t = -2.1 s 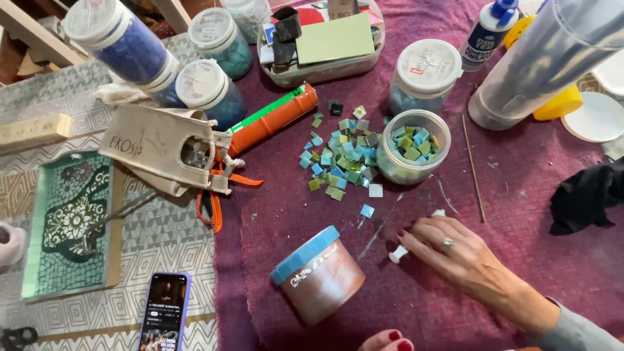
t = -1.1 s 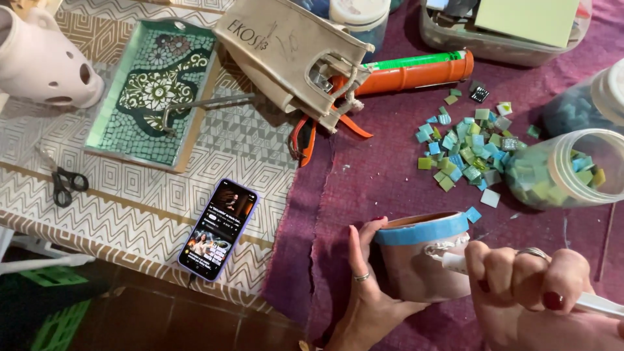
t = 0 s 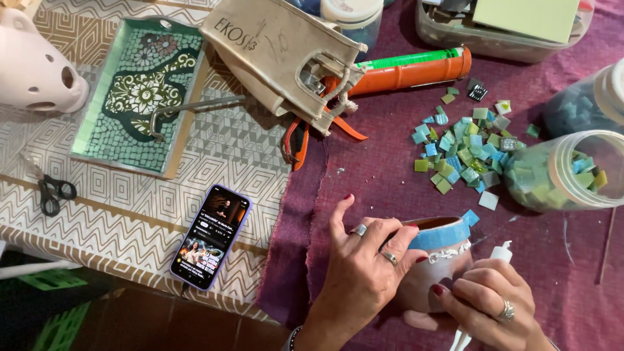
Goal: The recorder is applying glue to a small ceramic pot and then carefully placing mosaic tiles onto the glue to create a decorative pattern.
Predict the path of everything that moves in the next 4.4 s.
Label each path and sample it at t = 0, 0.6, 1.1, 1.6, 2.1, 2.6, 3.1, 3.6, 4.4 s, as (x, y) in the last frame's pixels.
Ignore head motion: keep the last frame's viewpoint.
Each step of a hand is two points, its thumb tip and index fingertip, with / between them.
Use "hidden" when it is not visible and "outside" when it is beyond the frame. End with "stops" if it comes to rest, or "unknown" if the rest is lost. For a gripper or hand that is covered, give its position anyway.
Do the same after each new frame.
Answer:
left hand: (423, 254)/(417, 230) (424, 249)/(417, 224) (424, 250)/(418, 229) (426, 251)/(420, 231) (430, 275)/(412, 218) (418, 253)/(415, 234) (414, 266)/(411, 236) (412, 248)/(406, 224) (413, 248)/(409, 233)

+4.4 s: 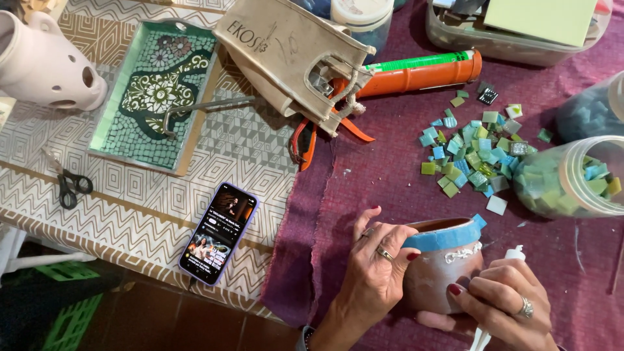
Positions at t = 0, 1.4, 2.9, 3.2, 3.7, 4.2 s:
white glue syringe: (497, 297) (436, 305) (434, 294) (439, 295) (446, 297) (437, 296)
left hand: (420, 248)/(417, 233) (403, 258)/(392, 233) (397, 257)/(391, 238) stops
right hand: (424, 314)/(454, 298) (411, 328)/outside (407, 317)/(419, 340) (418, 319)/(423, 338) (423, 316)/(432, 340) (414, 317)/(426, 342)

